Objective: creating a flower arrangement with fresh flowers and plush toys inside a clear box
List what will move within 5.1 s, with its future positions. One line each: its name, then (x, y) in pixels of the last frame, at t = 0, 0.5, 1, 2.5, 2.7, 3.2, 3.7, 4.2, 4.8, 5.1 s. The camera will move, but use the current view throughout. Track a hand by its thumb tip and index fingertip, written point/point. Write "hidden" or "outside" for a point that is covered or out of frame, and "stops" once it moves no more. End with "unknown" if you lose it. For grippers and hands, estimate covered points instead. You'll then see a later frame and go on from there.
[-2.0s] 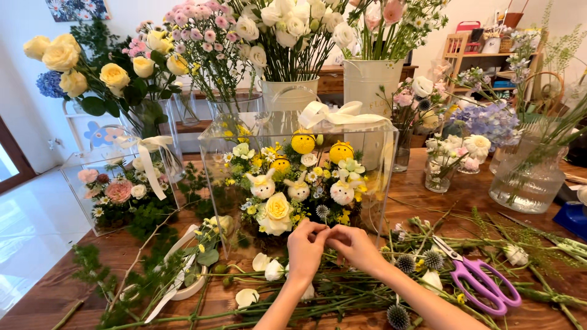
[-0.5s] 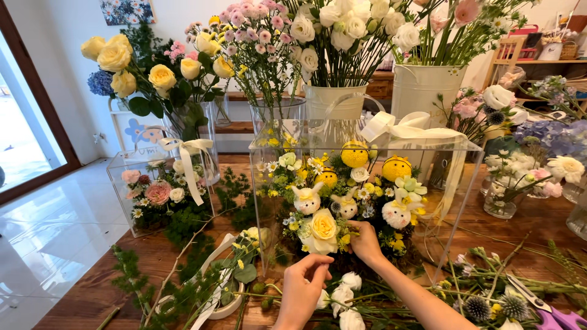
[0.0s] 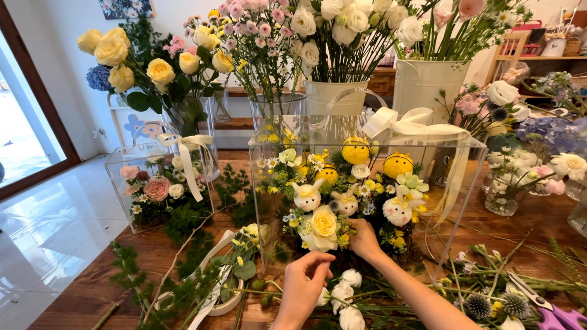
small globe thistle sprig: (335, 208) (339, 210) (351, 208) (290, 236) (293, 235) (268, 201) (276, 200) (271, 202) (276, 201) (277, 203)
left hand: (327, 260)/(337, 260) (297, 242)/(303, 233) (272, 218)/(279, 214) (291, 243)/(295, 246) (290, 243)/(294, 245) (279, 228)/(283, 227) (286, 231)/(289, 221) (284, 234)/(286, 225) (287, 234)/(286, 229) (287, 235)/(289, 229)
right hand: (348, 232)/(337, 228) (349, 235)/(337, 225) (357, 237)/(347, 219) (383, 281)/(373, 278) (381, 287)/(374, 283) (380, 292)/(372, 290) (375, 293)/(369, 293) stops

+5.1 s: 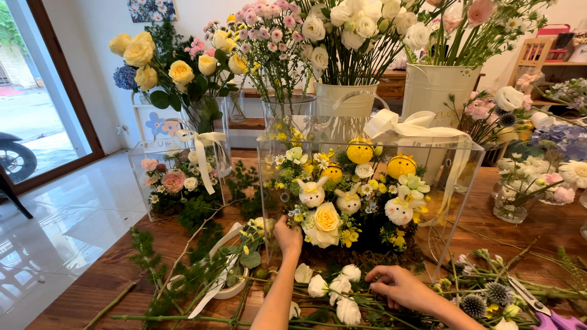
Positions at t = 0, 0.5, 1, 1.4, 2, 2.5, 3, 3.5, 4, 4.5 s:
purple-handled scissors: (547, 315) (547, 315) (547, 315) (547, 315) (547, 315) outside outside outside outside outside
small globe thistle sprig: (284, 199) (286, 197) (287, 201) (289, 203) (286, 202) (289, 211) (295, 240) hidden hidden hidden
short-stemmed white lisianthus bloom: (317, 286) (317, 286) (317, 286) (317, 286) (317, 286) (317, 286) (317, 286) (317, 286) (327, 255) (336, 249)
left hand: (293, 229)/(295, 224) (294, 228)/(288, 217) (295, 228)/(287, 217) (294, 231)/(290, 217) (292, 230)/(289, 217) (286, 224)/(288, 224) (280, 268)/(279, 271) (321, 284)/(325, 283) (343, 257)/(340, 262) (349, 257)/(347, 248)
right hand: (371, 284)/(366, 284) (371, 284)/(367, 284) (371, 285)/(367, 285) (376, 281)/(370, 280) (494, 295)/(484, 285) outside/(548, 318) (555, 319)/(574, 310) outside outside/(523, 326) outside/(506, 325)

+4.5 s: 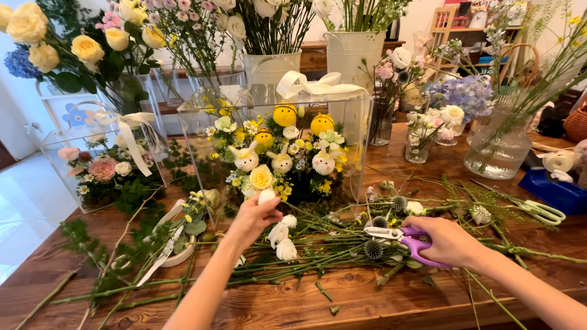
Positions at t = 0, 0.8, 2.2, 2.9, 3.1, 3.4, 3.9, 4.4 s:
purple-handled scissors: (410, 239) (355, 236) (312, 230) (314, 238) (307, 246) (276, 235) (203, 247) (166, 252)
short-stemmed white lisianthus bloom: (267, 197) (277, 197) (276, 223) stops
yellow button chrysanthemum spray: (195, 204) (195, 204) (173, 199) (171, 180) (177, 178) (181, 181) (178, 180) (176, 183)
left hand: (281, 204)/(281, 198) (307, 205)/(313, 206) (158, 233)/(155, 235) (156, 214)/(160, 214) (164, 211)/(166, 212) (168, 212)/(163, 216) (166, 209)/(157, 214) (166, 207)/(159, 215)
right hand: (404, 245)/(401, 232) (359, 246)/(362, 218) (330, 235)/(330, 226) (329, 242)/(329, 240) (330, 252)/(323, 245) (296, 243)/(292, 237) (215, 267)/(231, 246) (181, 262)/(203, 243)

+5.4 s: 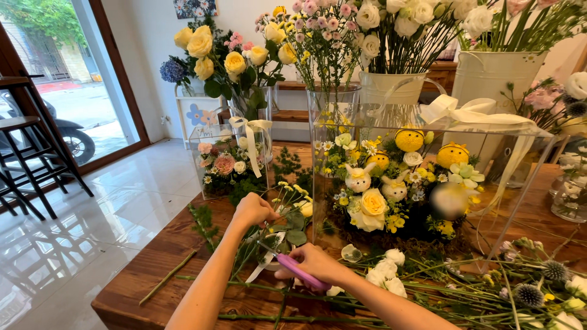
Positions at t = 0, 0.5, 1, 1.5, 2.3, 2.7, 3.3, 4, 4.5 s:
purple-handled scissors: (288, 263) (325, 261) (398, 257) (456, 312) (485, 301) (483, 293) (470, 299) (471, 301) (477, 307)
yellow button chrysanthemum spray: (291, 195) (226, 168) (291, 198) (385, 230) (443, 225) (457, 228) (451, 271) (410, 224) (419, 230)
left hand: (279, 215)/(276, 220) (246, 186)/(249, 191) (309, 220)/(308, 226) (394, 261)/(388, 258) (429, 252)/(425, 244) (430, 248)/(432, 235) (420, 254)/(421, 253) (402, 244)/(401, 247) (411, 257)/(411, 255)
right hand: (275, 273)/(281, 269) (312, 272)/(315, 265) (377, 257)/(391, 265) (438, 310)/(441, 316) (460, 291)/(459, 301) (462, 286)/(461, 295) (452, 294)/(452, 296) (451, 296)/(450, 303) (454, 322)/(468, 294)

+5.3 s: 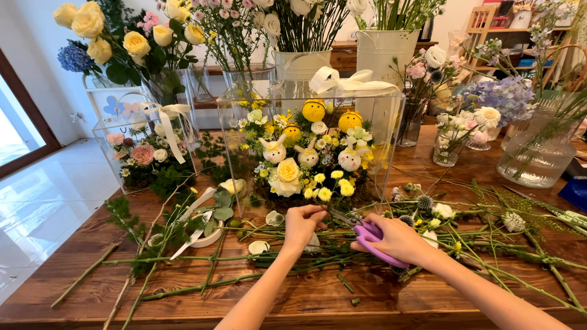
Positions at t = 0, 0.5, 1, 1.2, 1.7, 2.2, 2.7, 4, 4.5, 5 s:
purple-handled scissors: (367, 235) (367, 226) (367, 228) (366, 229) (373, 241) (391, 214) (398, 201) (381, 213) (364, 229) (366, 234)
yellow button chrysanthemum spray: (329, 188) (332, 171) (335, 172) (336, 174) (345, 190) (356, 230) stops
single small yellow flower sprig: hidden hidden hidden hidden hidden (345, 187) (343, 211) (246, 165) (246, 170) (254, 162)
left hand: (325, 214)/(327, 208) (334, 217)/(329, 211) (333, 219)/(331, 212) (333, 221)/(329, 210) (336, 230)/(333, 226) (337, 236)/(336, 235) (323, 241)/(322, 237) (258, 194)/(258, 195) (257, 187)/(255, 182) (262, 182)/(260, 173)
right hand: (349, 247)/(362, 229) (350, 236)/(358, 225) (350, 237)/(358, 230) (349, 236)/(357, 230) (357, 250)/(365, 243) (372, 216)/(376, 214) (375, 204)/(386, 201) (367, 218)/(369, 212) (356, 243)/(357, 230) (358, 248)/(357, 238)

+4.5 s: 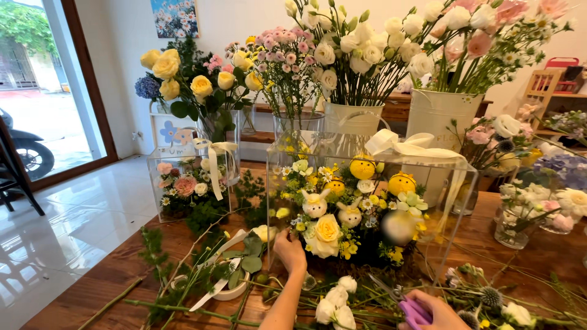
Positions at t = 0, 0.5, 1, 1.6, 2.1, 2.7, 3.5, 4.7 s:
purple-handled scissors: (409, 309) (413, 318) (509, 317) (502, 327) stops
single small yellow flower sprig: (283, 215) (292, 207) (290, 211) (288, 205) (290, 204) (290, 205) (292, 207) (292, 213)
left hand: (291, 234)/(290, 228) (296, 230)/(296, 219) (300, 229)/(304, 227) (297, 223)/(302, 216) (299, 231)/(297, 218) (297, 232)/(300, 218) (299, 236)/(305, 225) (298, 237)/(302, 226)
right hand: (399, 325)/(400, 308) outside/(401, 320) (496, 323)/(490, 308) (494, 329)/(497, 326) (491, 326)/(500, 329) outside/(499, 329) outside outside/(495, 326)

